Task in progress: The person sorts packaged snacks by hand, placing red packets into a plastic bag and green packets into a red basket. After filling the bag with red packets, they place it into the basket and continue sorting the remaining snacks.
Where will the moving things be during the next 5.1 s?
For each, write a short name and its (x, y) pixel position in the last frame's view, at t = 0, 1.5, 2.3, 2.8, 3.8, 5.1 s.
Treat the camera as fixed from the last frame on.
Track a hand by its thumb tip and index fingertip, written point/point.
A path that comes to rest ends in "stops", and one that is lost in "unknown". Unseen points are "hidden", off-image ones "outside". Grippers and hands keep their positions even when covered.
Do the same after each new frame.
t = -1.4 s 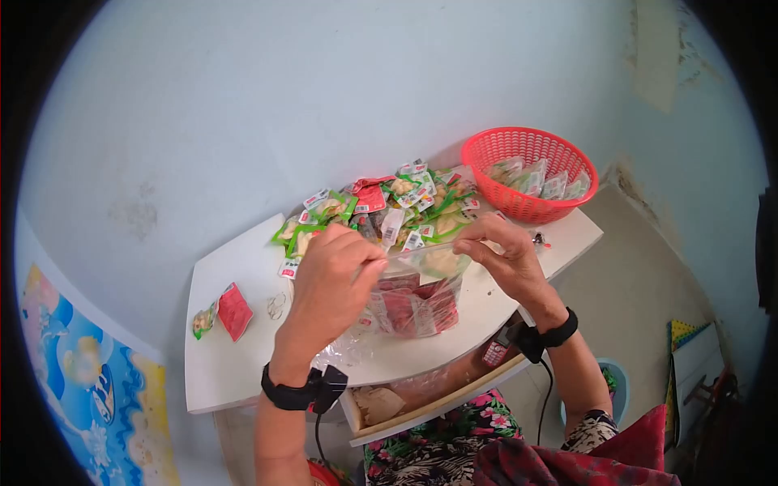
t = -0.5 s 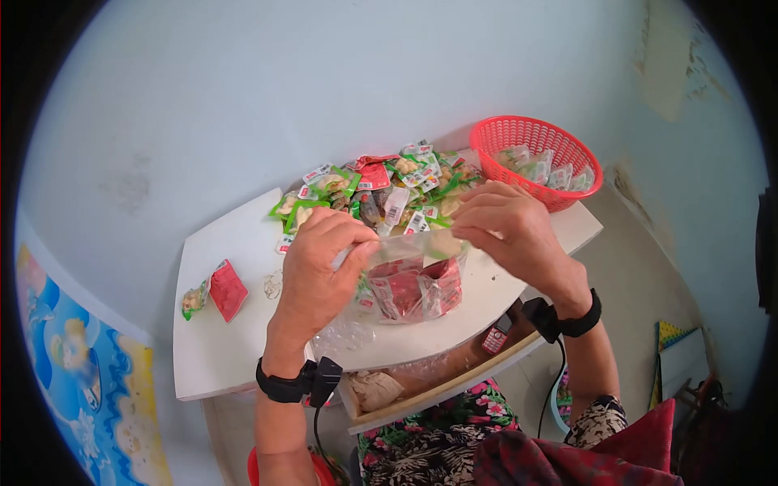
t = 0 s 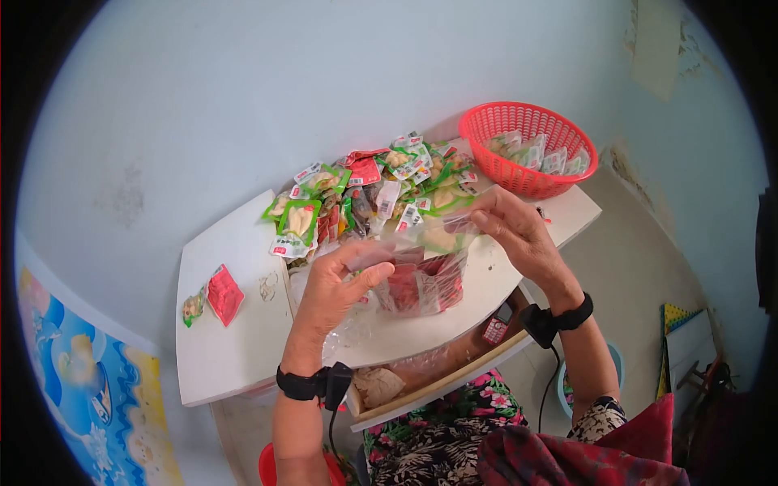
clear plastic bag filled with red snack packets: (419, 275) (423, 291) (414, 299) (432, 269) (561, 99) (565, 133)
left hand: (390, 267)/(389, 251) (410, 281)/(416, 254) (412, 304)/(408, 266) (398, 302)/(361, 264) (398, 326)/(394, 305) (399, 325)/(395, 304)
right hand: (474, 215)/(471, 219) (461, 262)/(450, 266) (430, 293)/(436, 282) (454, 252)/(461, 248) (576, 91)/(579, 94) (498, 223)/(489, 218)

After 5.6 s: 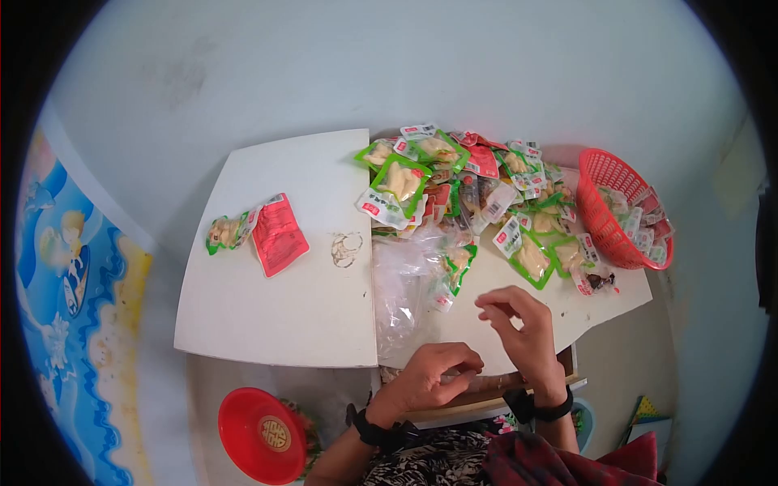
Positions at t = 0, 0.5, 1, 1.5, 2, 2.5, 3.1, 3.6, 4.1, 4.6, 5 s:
clear zip-top plastic bag: hidden (413, 292) (494, 277) (459, 353) (469, 341) (460, 368) (492, 322) (479, 332) (468, 332) (462, 315) (470, 317)
left hand: (469, 376)/(479, 365) (462, 373)/(477, 353) (467, 361)/(466, 313) (477, 359)/(467, 326) (479, 377)/(473, 339) (475, 384)/(487, 365) (520, 375)/(525, 357) (519, 373)/(527, 363) (501, 352)/(513, 325) (500, 340)/(509, 322) (496, 347)/(508, 328)
right hand: (488, 310)/(483, 300) (418, 276)/(405, 263) (545, 290)/(541, 292) (522, 363)/(526, 343) (564, 338)/(551, 345) (524, 358)/(526, 347) (561, 329)/(560, 333) (555, 332)/(559, 334) (540, 316)/(546, 318) (516, 260)/(520, 255) (452, 196)/(474, 207)

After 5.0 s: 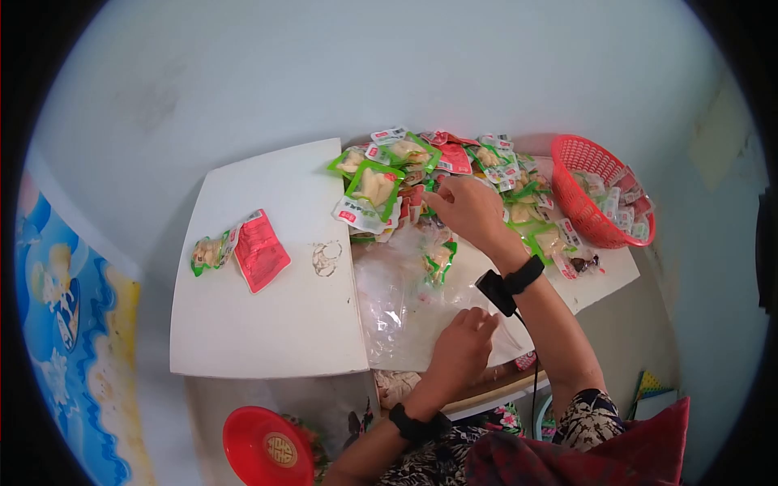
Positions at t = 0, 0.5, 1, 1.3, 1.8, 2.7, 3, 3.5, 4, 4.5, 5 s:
clear zip-top plastic bag: (456, 318) (456, 318) (456, 318) (456, 318) (456, 318) (429, 314) (429, 310) (458, 325) (465, 317) (448, 314) (464, 349)
red and white snack packet: hidden (410, 205) (532, 243) (559, 309) (553, 306) (556, 309) (560, 337) (537, 351) (531, 330) (521, 331) (484, 352)
red and white snack packet: hidden (413, 187) (548, 215) (575, 289) (566, 286) (546, 296) stops
left hand: (486, 339)/(495, 319) (487, 346)/(497, 332) (495, 340)/(505, 329) (500, 339)/(508, 328) (542, 351)/(528, 331) (503, 344)/(501, 343) (501, 343)/(501, 339) (528, 364)/(534, 359) (520, 358)/(524, 351) (529, 339)/(527, 316) (566, 353)/(571, 347)
right hand: (426, 196)/(449, 204) (411, 200)/(419, 216) (575, 241)/(572, 251) (592, 316)/(588, 322) (577, 317)/(596, 308) (567, 322)/(569, 312) (576, 343)/(573, 336) (556, 341)/(549, 336) (558, 331)/(552, 326) (540, 344)/(545, 319) (533, 350)/(531, 340)

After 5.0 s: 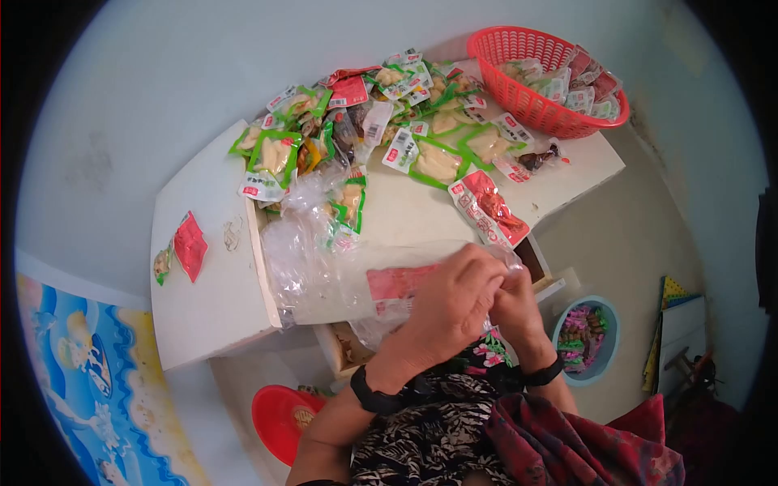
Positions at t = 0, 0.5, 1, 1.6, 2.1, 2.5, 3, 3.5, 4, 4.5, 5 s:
clear zip-top plastic bag: (419, 286) (396, 254) (406, 269) (426, 254) (428, 259) (407, 271) (417, 270) (415, 270) (414, 281) (412, 266) (403, 264)
red and white snack packet: (407, 289) (402, 285) (398, 282) (404, 276) (404, 275) (388, 280) (402, 265) (405, 270) (406, 290) (414, 257) (402, 262)
left hand: (496, 279)/(501, 270) (490, 318)/(489, 285) unknown
right hand: (471, 277)/(466, 266) (435, 273)/(448, 256) (423, 269)/(436, 254) (423, 267)/(429, 256) (430, 267)/(437, 254) (434, 282)/(430, 251) (444, 276)/(451, 239) (450, 272)/(452, 245) (455, 270)/(448, 251) (460, 264)/(467, 246) (443, 274)/(448, 265)

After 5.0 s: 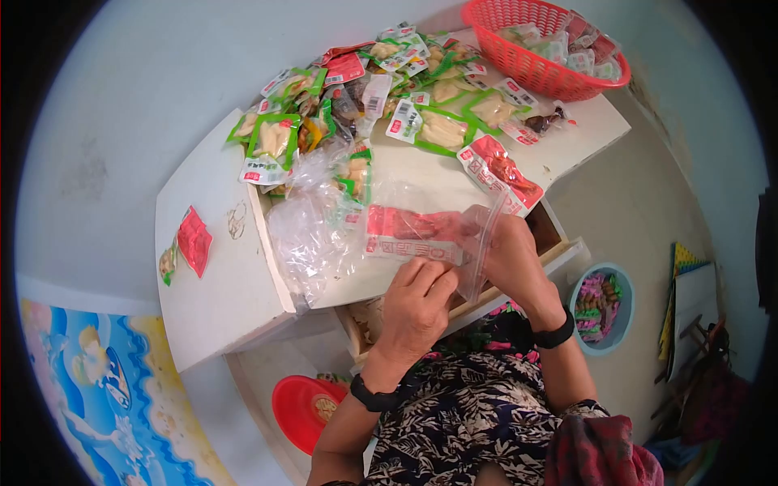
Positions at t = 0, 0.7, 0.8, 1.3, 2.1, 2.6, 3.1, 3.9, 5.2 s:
red and white snack packet: (416, 233) (407, 242) (407, 242) (405, 244) stops
red and white snack packet: (500, 175) (500, 175) (500, 175) (501, 173) (516, 189) (550, 198) (552, 274) (528, 296) (550, 234)
left hand: (445, 291)/(455, 275) (401, 248)/(376, 218) (399, 251)/(377, 219) (405, 255)/(382, 218) (491, 279)/(468, 236) (506, 277)/(489, 242) (546, 301)/(535, 243) (518, 332)/(507, 310) (492, 279)/(468, 241)
right hand: (460, 241)/(464, 232) (456, 245)/(452, 217) (471, 243)/(469, 225) (513, 209)/(536, 196) (530, 214)/(531, 217) (578, 225)/(585, 222) (532, 322)/(529, 276) (588, 296)/(576, 258) (590, 230)/(582, 231)

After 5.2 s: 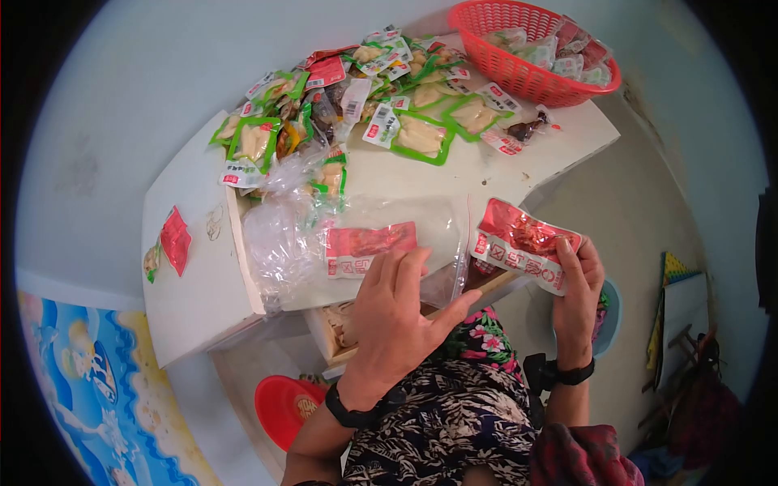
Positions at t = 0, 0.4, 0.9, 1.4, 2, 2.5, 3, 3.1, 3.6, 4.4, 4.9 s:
clear zip-top plastic bag: (394, 248) (394, 241) (395, 240) (401, 239) (399, 236) (402, 240) (390, 240) (390, 237) (397, 235) (394, 226) (395, 226)
red and white snack packet: (371, 248) (371, 248) (371, 248) (366, 252) (361, 249) (369, 262) (389, 262) (393, 258) (401, 251) (408, 242) (408, 247)
red and white snack packet: (524, 244) (522, 245) (504, 248) (432, 232) (418, 219) (390, 222) (357, 229) (363, 222) (386, 207) (384, 194) (385, 197)
left hand: (458, 289)/(431, 250) (448, 265)/(441, 252) (449, 260)/(445, 255) (468, 277)/(480, 256) (459, 288)/(466, 263) (379, 261)/(361, 228) (342, 273)/(297, 219) (347, 270)/(302, 215) (362, 266)/(347, 227) (400, 251)/(393, 209) (399, 262)/(382, 214)
right hand: (566, 241)/(557, 241) (561, 240)/(554, 242) (542, 235)/(535, 241) (469, 218)/(464, 217) (454, 226)/(465, 186) (431, 218)/(440, 210) (401, 219)/(404, 205) (410, 213)/(413, 200) (437, 209)/(445, 190) (446, 240)/(439, 221) (453, 241)/(434, 224)

